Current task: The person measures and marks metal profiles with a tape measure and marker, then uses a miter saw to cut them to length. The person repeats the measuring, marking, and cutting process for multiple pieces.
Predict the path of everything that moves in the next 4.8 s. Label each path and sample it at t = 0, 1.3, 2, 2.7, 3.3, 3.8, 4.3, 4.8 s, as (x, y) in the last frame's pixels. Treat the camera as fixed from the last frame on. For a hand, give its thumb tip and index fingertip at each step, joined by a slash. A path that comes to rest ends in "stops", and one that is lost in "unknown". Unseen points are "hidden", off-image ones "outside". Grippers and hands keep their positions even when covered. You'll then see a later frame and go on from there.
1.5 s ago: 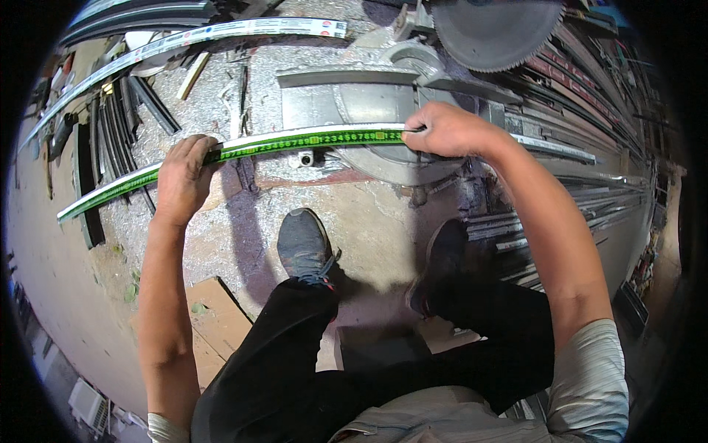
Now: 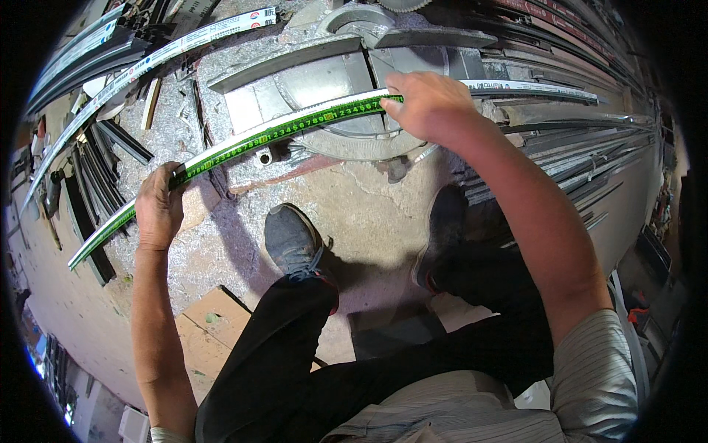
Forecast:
long silver metal profile with printed film: (332, 104) (332, 103) (334, 100) (335, 100) (334, 101) (336, 101) (361, 93) (367, 93)
tape measure with green blade and black case: (299, 123) (299, 123) (291, 123) (310, 117) (277, 130) (279, 129) (329, 112) (328, 112)
left hand: (181, 185)/(175, 167) (176, 183)/(170, 168) (176, 181)/(168, 169) (289, 164)/(288, 118) (367, 154)/(351, 99) stops
right hand: (387, 104)/(396, 88) (382, 107)/(390, 86) (378, 104)/(378, 86) (377, 104)/(378, 83) (379, 103)/(383, 87) (378, 103)/(384, 86) (413, 87)/(429, 64) (420, 149)/(426, 159)

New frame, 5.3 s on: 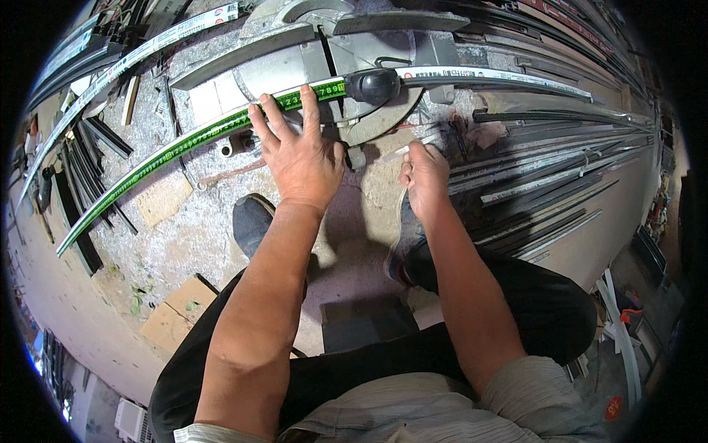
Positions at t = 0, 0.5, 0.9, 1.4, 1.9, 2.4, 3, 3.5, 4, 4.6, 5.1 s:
long silver metal profile with printed film: (330, 81) (326, 82) (302, 87) stops
white marker with red end: (414, 145) (373, 127) (364, 123) (393, 81) (333, 55) (325, 61) stops
right hand: (409, 141)/(410, 148) (363, 129)/(365, 127) (347, 134)/(351, 127) (384, 84)/(387, 87) (329, 70)/(327, 62) (322, 76)/(319, 69) stops

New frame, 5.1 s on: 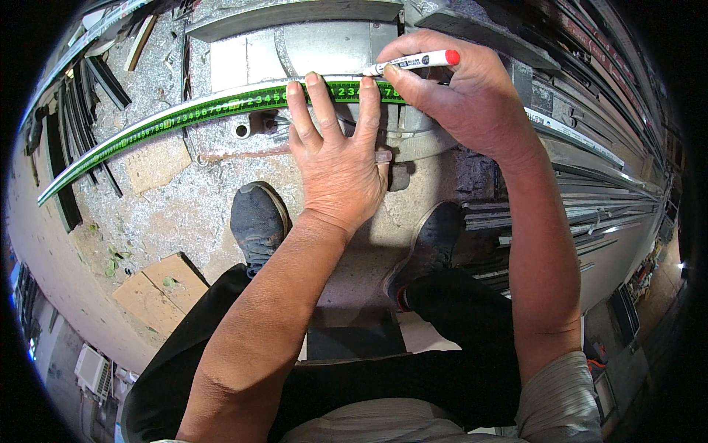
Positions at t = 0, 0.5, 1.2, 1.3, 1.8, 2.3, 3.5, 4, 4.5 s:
long silver metal profile with printed film: (347, 78) (347, 77) (344, 74) (347, 73) (384, 76) (387, 77) (345, 77) (340, 80) (352, 81)
tape measure with green blade and black case: (345, 92) (343, 91) (339, 86) (342, 87) (340, 88) (384, 88) (392, 100) (313, 217) (312, 202)
white marker with red end: (413, 62) (462, 61) (453, 154) (447, 151) (413, 143) (468, 169) (439, 175) stops
left hand: (378, 152)/(374, 84) (376, 150)/(372, 82) (372, 143)/(367, 76) (374, 144)/(367, 76) (380, 143)/(365, 78) (371, 142)/(360, 76) (369, 157)/(360, 82) (221, 116)/(191, 73) (168, 133)/(163, 107)
right hand: (394, 77)/(385, 61) (432, 66)/(426, 52) (432, 157)/(433, 152) (424, 155)/(427, 149) (391, 144)/(387, 147) (472, 159)/(463, 173) (410, 114)/(429, 81) (347, 231)/(366, 194) (336, 221)/(348, 197)

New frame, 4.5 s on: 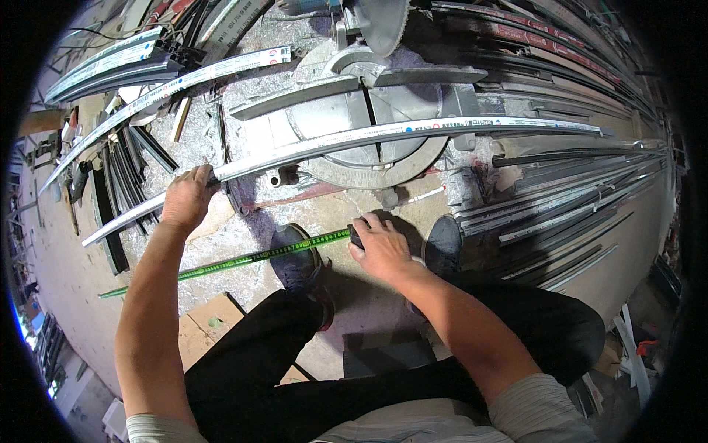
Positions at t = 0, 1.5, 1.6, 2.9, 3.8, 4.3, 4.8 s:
long silver metal profile with printed film: (345, 138) (355, 105) (356, 105) (372, 97) (354, 100) (338, 103) (330, 104)
tape measure with green blade and black case: (332, 236) (365, 228) stops
miter saw head with teal handle: (379, 22) (379, 22) (379, 22) (379, 22) outside outside outside
left hand: (214, 191)/(207, 171) (232, 152)/(226, 135) (233, 152)/(226, 134) (226, 149)/(216, 146) (253, 137)/(237, 134) (247, 139)/(228, 137) (251, 139)/(230, 137)
right hand: (353, 248)/(360, 228) (494, 104)/(490, 87) (494, 104)/(490, 86) (473, 98)/(477, 86) unknown

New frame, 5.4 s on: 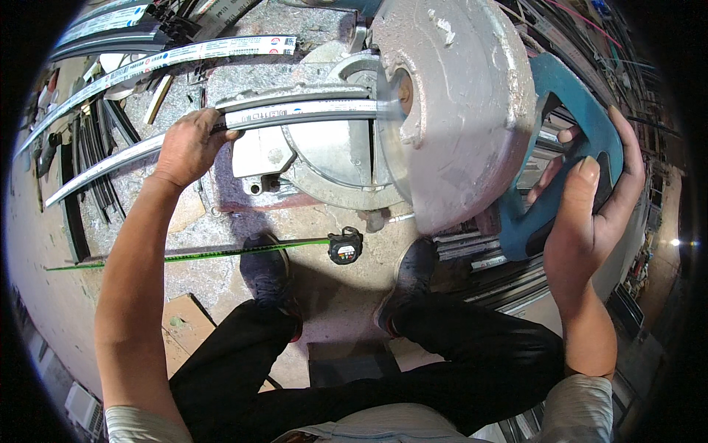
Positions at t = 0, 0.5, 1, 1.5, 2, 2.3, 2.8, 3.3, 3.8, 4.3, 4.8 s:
miter saw head with teal handle: (459, 111) (453, 114) (456, 116) (456, 117) (457, 119) (457, 119) (457, 120) (455, 112) (450, 110) (446, 112) (444, 111)
right hand: (583, 166)/(607, 108) (574, 180)/(606, 117) (576, 180)/(608, 116) (574, 183)/(608, 116) (571, 185)/(605, 119) (572, 182)/(608, 118) (574, 181)/(606, 116) (587, 151)/(607, 95) (572, 159)/(600, 112) (571, 162)/(601, 117) (571, 166)/(599, 119)

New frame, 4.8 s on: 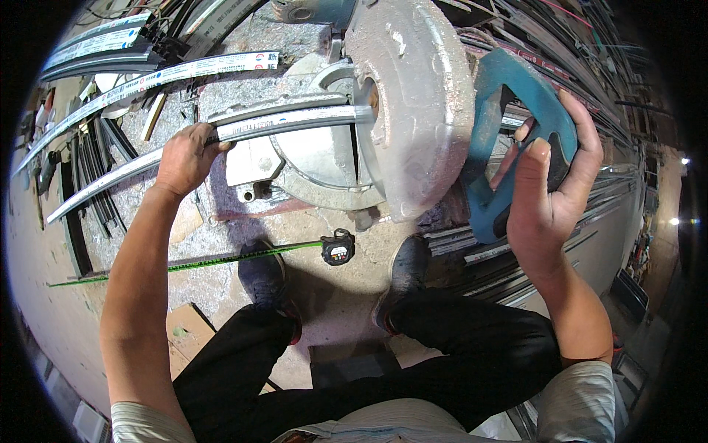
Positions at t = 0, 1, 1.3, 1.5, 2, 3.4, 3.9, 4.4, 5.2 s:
long silver metal profile with printed film: (299, 119) (272, 123) (260, 125) (252, 126) (250, 125) (152, 159) (136, 171) (113, 234) (182, 310)
miter saw head with teal handle: (414, 109) (416, 102) (458, 98) (463, 101) (459, 109) (408, 125) hidden hidden outside
left hand: (225, 144)/(207, 138) (217, 145)/(202, 142) (212, 144)/(198, 143) (211, 143)/(194, 144) (212, 144)/(196, 143) (235, 141)/(219, 135) (230, 149)/(216, 139) (190, 228)/(177, 217) (179, 325)/(169, 317)
right hand: (534, 142)/(561, 95) (513, 147)/(551, 106) (494, 153)/(551, 109) (484, 156)/(546, 111) (476, 170)/(542, 130) (496, 189)/(532, 152) unknown

